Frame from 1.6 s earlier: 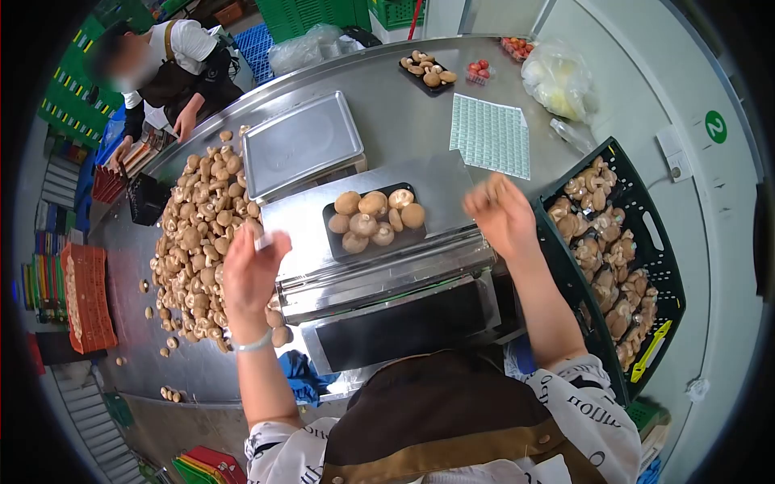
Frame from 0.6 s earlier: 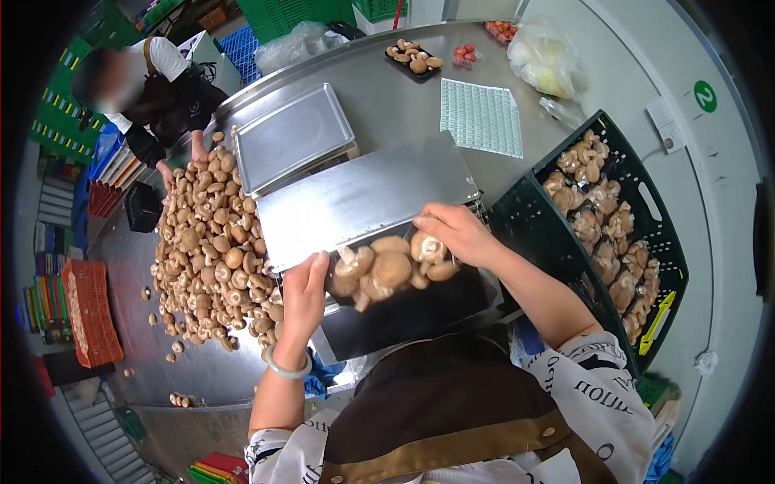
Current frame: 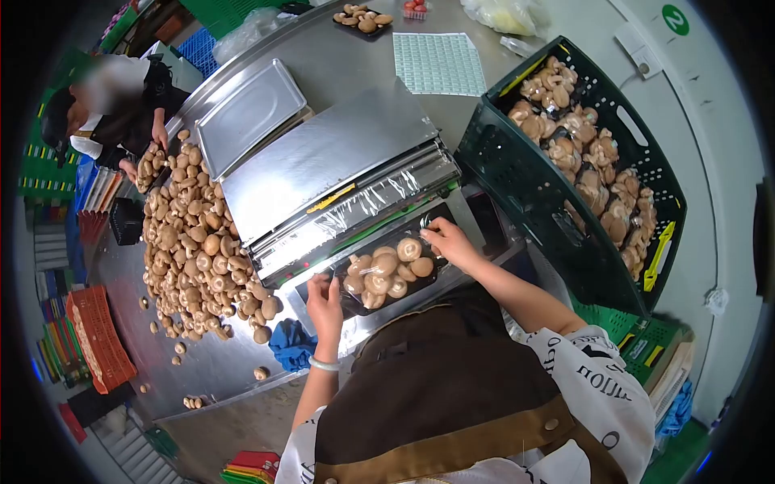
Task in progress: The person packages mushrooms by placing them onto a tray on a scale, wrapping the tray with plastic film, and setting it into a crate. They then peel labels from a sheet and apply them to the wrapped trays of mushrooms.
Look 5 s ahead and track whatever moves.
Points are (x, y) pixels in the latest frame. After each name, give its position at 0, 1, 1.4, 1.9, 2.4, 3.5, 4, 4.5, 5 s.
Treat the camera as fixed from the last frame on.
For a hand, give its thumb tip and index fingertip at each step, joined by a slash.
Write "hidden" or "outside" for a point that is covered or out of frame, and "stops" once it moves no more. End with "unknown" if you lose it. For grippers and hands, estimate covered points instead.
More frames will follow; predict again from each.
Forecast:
black tray of mushrooms: (387, 271) (452, 348) (477, 313) (609, 139) (589, 123) hidden hidden (586, 119) (586, 119)
black tray of mushrooms: (151, 166) (151, 166) (151, 166) (151, 166) (151, 166) (151, 166) (231, 113) (303, 164) (299, 164)
left hand: (332, 279)/(327, 279) (440, 304)/(441, 286) (507, 309)/(520, 291) (567, 109)/(580, 82) (564, 113)/(577, 87) (180, 147)/(193, 148) (202, 127)/(205, 130) (277, 190)/(267, 176) (286, 177)/(279, 160)
right hand: (420, 233)/(425, 236) (442, 321)/(422, 321) (521, 337)/(519, 272) (638, 130)/(631, 131) (603, 112)/(621, 107) (259, 94)/(270, 83) (246, 101)/(258, 82) (341, 159)/(349, 126) (309, 178)/(298, 146)

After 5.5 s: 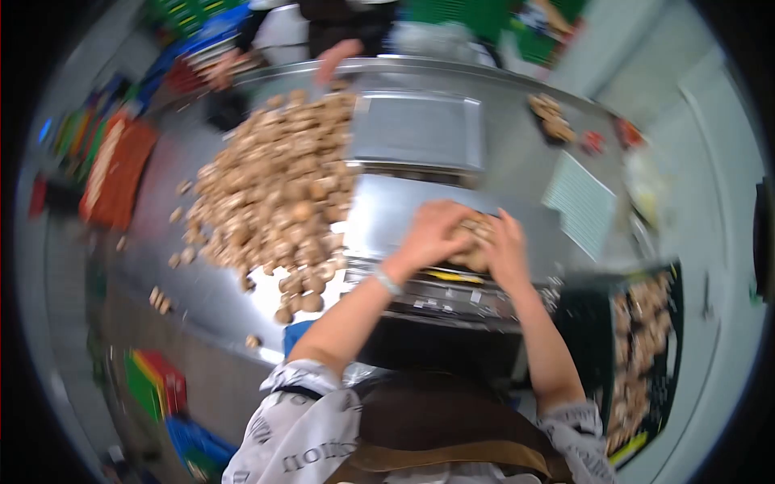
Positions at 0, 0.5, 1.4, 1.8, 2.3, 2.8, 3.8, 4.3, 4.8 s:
black tray of mushrooms: (472, 241) (477, 247) (473, 248) (472, 245) (477, 242) (473, 248) (473, 242) (477, 283) (460, 366)
clear plastic wrapping film: hidden hidden hidden hidden hidden (453, 303) (463, 262) (463, 290) (456, 313)
left hand: (470, 241)/(470, 217) (465, 249)/(467, 222) (467, 247)/(469, 221) (466, 247)/(470, 221) (468, 246)/(471, 219) (382, 229)/(380, 221) (441, 198)/(438, 198) (441, 247)/(429, 256) (425, 331)/(413, 334)
right hand: (487, 242)/(496, 218) (495, 241)/(500, 218) (516, 234)/(523, 215) (488, 252)/(494, 227) (499, 235)/(500, 218) (552, 277)/(558, 267) (516, 213)/(519, 211) (512, 262)/(512, 269) (492, 339)/(491, 342)

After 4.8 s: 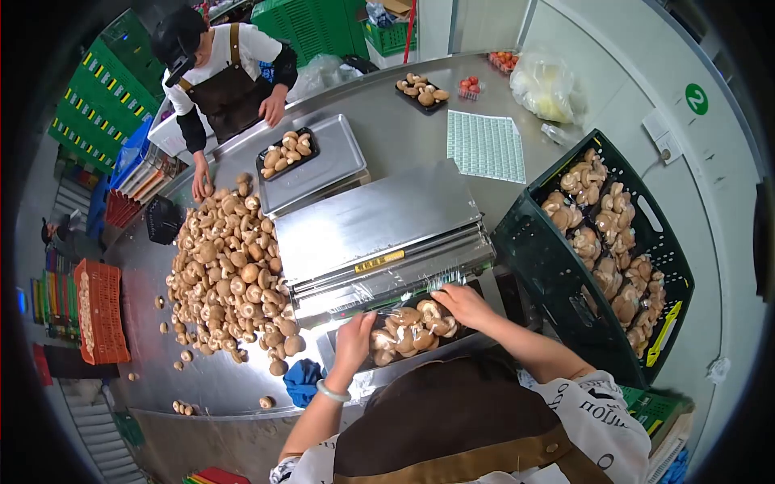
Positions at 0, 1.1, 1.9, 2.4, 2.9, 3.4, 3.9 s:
black tray of mushrooms: (413, 329) (447, 348) (557, 335) (631, 238) stops
left hand: (372, 315)/(368, 324) (424, 327)/(432, 305) (551, 335)/(560, 324) (612, 233)/(628, 213) (636, 226)/(648, 200) (297, 426)/(236, 471) (245, 160)/(257, 168)
right hand: (435, 294)/(443, 298) (480, 346)/(473, 339) (604, 340)/(612, 292) (651, 235)/(660, 235) (655, 234)/(659, 227) (445, 220)/(436, 213) (322, 135)/(327, 135)

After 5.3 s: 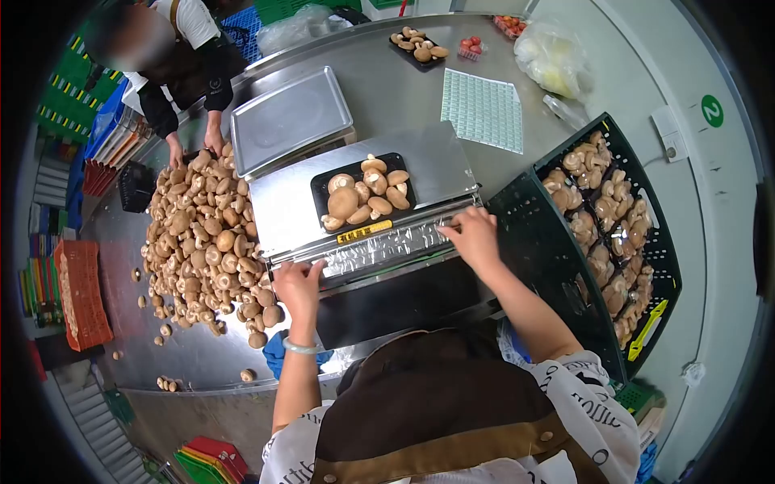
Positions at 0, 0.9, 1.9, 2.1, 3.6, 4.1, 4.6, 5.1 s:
black tray of mushrooms: (364, 194) (364, 201) (405, 308) (405, 306) (578, 337) (642, 260) stops
clear plastic wrapping film: (385, 247) (370, 220) (378, 252) stops
left hand: (311, 263)/(303, 268) (326, 178)/(326, 183) (363, 294)/(350, 296) (353, 307)/(344, 305) (574, 318)/(579, 306) (633, 253)/(647, 237) (638, 260)/(657, 240) (261, 226)/(266, 219)
right hand: (446, 227)/(458, 225) (382, 161)/(389, 160) (436, 268)/(442, 275) (445, 274)/(448, 274) (609, 348)/(625, 308) (657, 264)/(665, 266) (645, 255)/(658, 246) (534, 259)/(532, 249)

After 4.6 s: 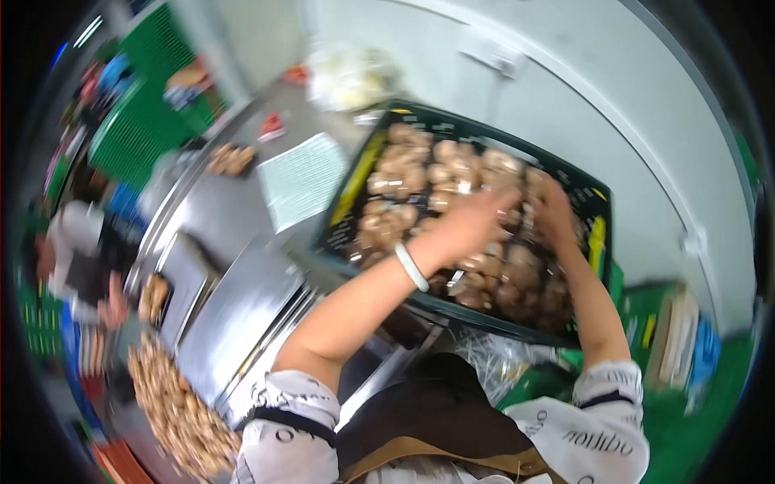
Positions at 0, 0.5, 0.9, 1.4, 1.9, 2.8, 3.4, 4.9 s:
black tray of mushrooms: (154, 299) (154, 299) (154, 299) (159, 297) (199, 321) (227, 338) (226, 338) (313, 420)
clear plastic wrapping film: (273, 370) (273, 370) (273, 370) (273, 370) (273, 370) (267, 368) (253, 343) (280, 365)
left hand: (500, 236)/(511, 194) (185, 395)/(188, 388) (145, 353)/(150, 349) (152, 324)/(149, 319) (188, 349)/(176, 338) (227, 401)/(232, 409) (197, 334)/(199, 335) (274, 429)/(270, 431)
right hand: (534, 199)/(544, 177) (336, 341)/(330, 333) (189, 324)/(191, 318) (163, 275)/(163, 267) (217, 291)/(211, 281) (286, 328)/(296, 329) (225, 293)/(233, 288) (347, 373)/(349, 367)

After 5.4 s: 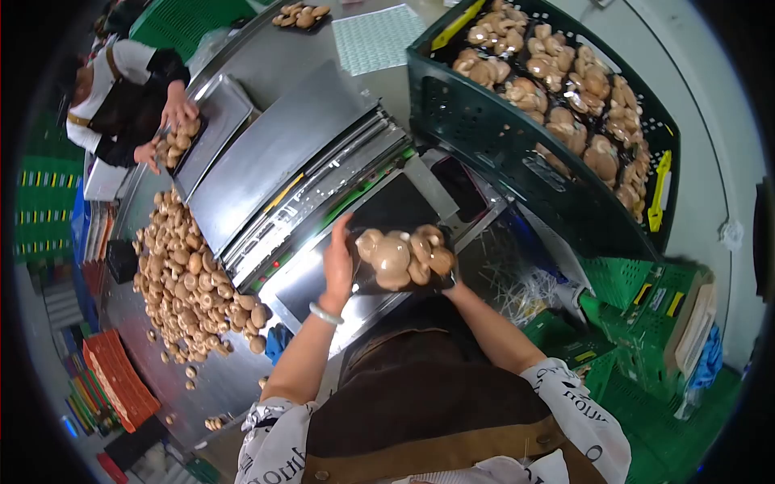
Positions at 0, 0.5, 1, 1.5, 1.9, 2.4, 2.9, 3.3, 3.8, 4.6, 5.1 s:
black tray of mushrooms: (403, 258) (446, 342) (668, 169) (652, 141) (646, 146) (653, 139) stops
black tray of mushrooms: (180, 140) (180, 140) (180, 140) (180, 140) (180, 140) (180, 140) (180, 140) (184, 132) (202, 135) (248, 162) (248, 162)
clear plastic wrapping film: (312, 212) (312, 212) (312, 212) (312, 212) (312, 212) (312, 212) (312, 212) hidden hidden (307, 215) (278, 197)
left hand: (355, 242)/(354, 219) (476, 342)/(495, 300) (610, 143)/(620, 125) (616, 140)/(640, 137) (618, 140)/(641, 138) (238, 120)/(248, 115) (166, 172)/(157, 175) (179, 149)/(161, 144) (203, 168)/(176, 153) (224, 259)/(221, 262) (168, 245)/(175, 252)
right hand: (439, 238)/(430, 234) (494, 309)/(469, 281) (694, 177)/(695, 166) (669, 135)/(678, 139) (642, 130)/(653, 122) (545, 94)/(538, 87) (224, 131)/(224, 127) (191, 117)/(200, 100) (222, 127)/(224, 101) (349, 147)/(361, 129) (323, 101)/(330, 114)

